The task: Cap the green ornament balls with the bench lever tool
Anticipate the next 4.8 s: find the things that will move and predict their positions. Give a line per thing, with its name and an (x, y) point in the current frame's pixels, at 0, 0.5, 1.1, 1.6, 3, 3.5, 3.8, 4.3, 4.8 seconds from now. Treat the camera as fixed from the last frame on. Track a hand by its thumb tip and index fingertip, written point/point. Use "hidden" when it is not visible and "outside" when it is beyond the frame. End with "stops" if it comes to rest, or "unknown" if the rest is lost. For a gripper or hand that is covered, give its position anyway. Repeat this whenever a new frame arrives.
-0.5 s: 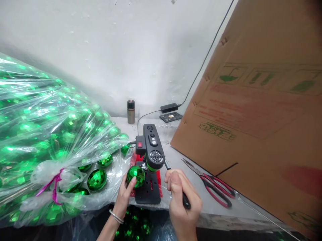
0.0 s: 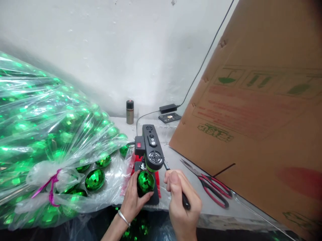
black-handled metal lever of the bench tool: (177, 187) (178, 187) (176, 190) (175, 193) (170, 188) (171, 188) (172, 187) (173, 187) (177, 184)
green faceted ornament ball: (146, 182) (147, 182) (148, 183) (149, 183) (151, 182) (149, 185) (135, 221) hidden hidden
green faceted ornament ball: (95, 179) (95, 179) (95, 179) (95, 179) (95, 179) (95, 179) (95, 179) (101, 170) (137, 181)
left hand: (149, 190)/(140, 171) (149, 192)/(142, 172) (151, 192)/(143, 171) (152, 192)/(143, 172) (154, 194)/(145, 171) (155, 206)/(142, 175) unknown
right hand: (172, 174)/(165, 191) (172, 173)/(166, 190) (172, 181)/(165, 195) (172, 186)/(164, 202) (170, 193)/(160, 206) unknown

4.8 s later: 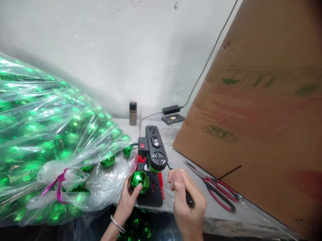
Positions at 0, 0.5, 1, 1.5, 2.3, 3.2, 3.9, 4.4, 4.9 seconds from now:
black-handled metal lever of the bench tool: (180, 185) (180, 188) (177, 192) (177, 193) (176, 194) (176, 193) (179, 186) (175, 190) (177, 189)
green faceted ornament ball: (140, 181) (148, 182) (151, 183) (152, 184) (152, 184) (151, 183) (147, 199) hidden hidden
green faceted ornament ball: (108, 159) (108, 159) (108, 159) (108, 159) (108, 159) (108, 159) (108, 159) (108, 160) (122, 167)
left hand: (139, 182)/(134, 173) (151, 189)/(143, 171) (154, 192)/(146, 172) (155, 193)/(147, 173) (155, 193)/(147, 173) (155, 191)/(147, 172) (150, 207)/(142, 187) (109, 160)/(105, 158) unknown
right hand: (175, 172)/(172, 193) (175, 175)/(172, 193) (175, 184)/(168, 198) (175, 186)/(167, 201) (176, 188)/(167, 204) (178, 188)/(167, 203) (177, 174)/(170, 191) (171, 181)/(166, 194) (175, 178)/(169, 195)

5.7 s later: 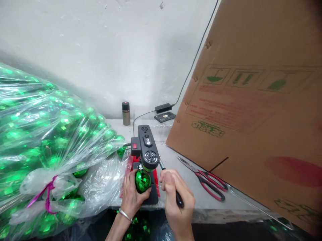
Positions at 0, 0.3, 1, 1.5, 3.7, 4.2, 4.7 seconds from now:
green faceted ornament ball: (122, 151) (122, 151) (122, 151) (122, 151) (122, 151) (122, 151) (117, 157)
left hand: (145, 185)/(137, 170) (149, 188)/(141, 170) (151, 191)/(143, 171) (152, 191)/(144, 171) (151, 199)/(140, 173) (121, 169)/(122, 164) (119, 150)/(116, 152)
right hand: (167, 175)/(161, 191) (167, 174)/(161, 189) (167, 185)/(160, 199) (167, 185)/(160, 199) (168, 167)/(162, 187) unknown

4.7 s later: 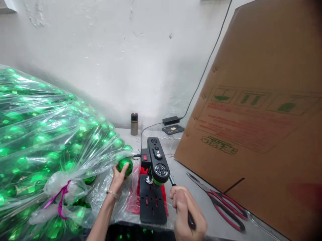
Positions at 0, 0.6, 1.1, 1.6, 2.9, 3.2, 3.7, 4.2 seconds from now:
black-handled metal lever of the bench tool: (182, 201) (183, 200) (184, 200) (184, 200) (184, 200) (182, 205) (182, 208) (181, 209)
green faceted ornament ball: (125, 167) (146, 195) (149, 199) (141, 188) (153, 197) stops
left hand: (128, 160)/(123, 162) (151, 199)/(140, 184) (152, 209)/(143, 186) (139, 184)/(139, 181) (157, 207)/(149, 184) stops
right hand: (178, 192)/(170, 207) (181, 185)/(176, 208) (180, 188)/(174, 208) (180, 188)/(174, 208) (179, 188)/(175, 206) (179, 198)/(172, 213) (178, 202)/(170, 215) (180, 202)/(172, 217)

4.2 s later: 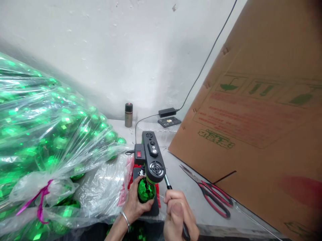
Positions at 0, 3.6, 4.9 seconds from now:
black-handled metal lever of the bench tool: (176, 208) (178, 201) (175, 204)
right hand: (175, 201)/(165, 217) (174, 189)/(167, 208) (174, 199)/(164, 216)

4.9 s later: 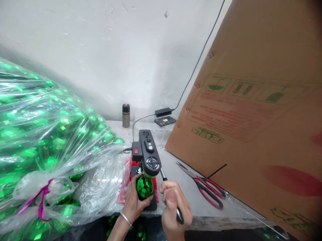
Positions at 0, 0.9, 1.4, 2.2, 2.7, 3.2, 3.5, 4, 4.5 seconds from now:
green faceted ornament ball: hidden hidden hidden hidden hidden hidden (100, 172) (123, 180) (135, 183)
right hand: (170, 190)/(161, 206) (170, 192)/(162, 206) (172, 190)/(162, 207) (171, 182)/(163, 201) (167, 184)/(163, 205) (167, 187)/(162, 204) (167, 188)/(163, 204) (170, 182)/(163, 201) (170, 183)/(164, 202)

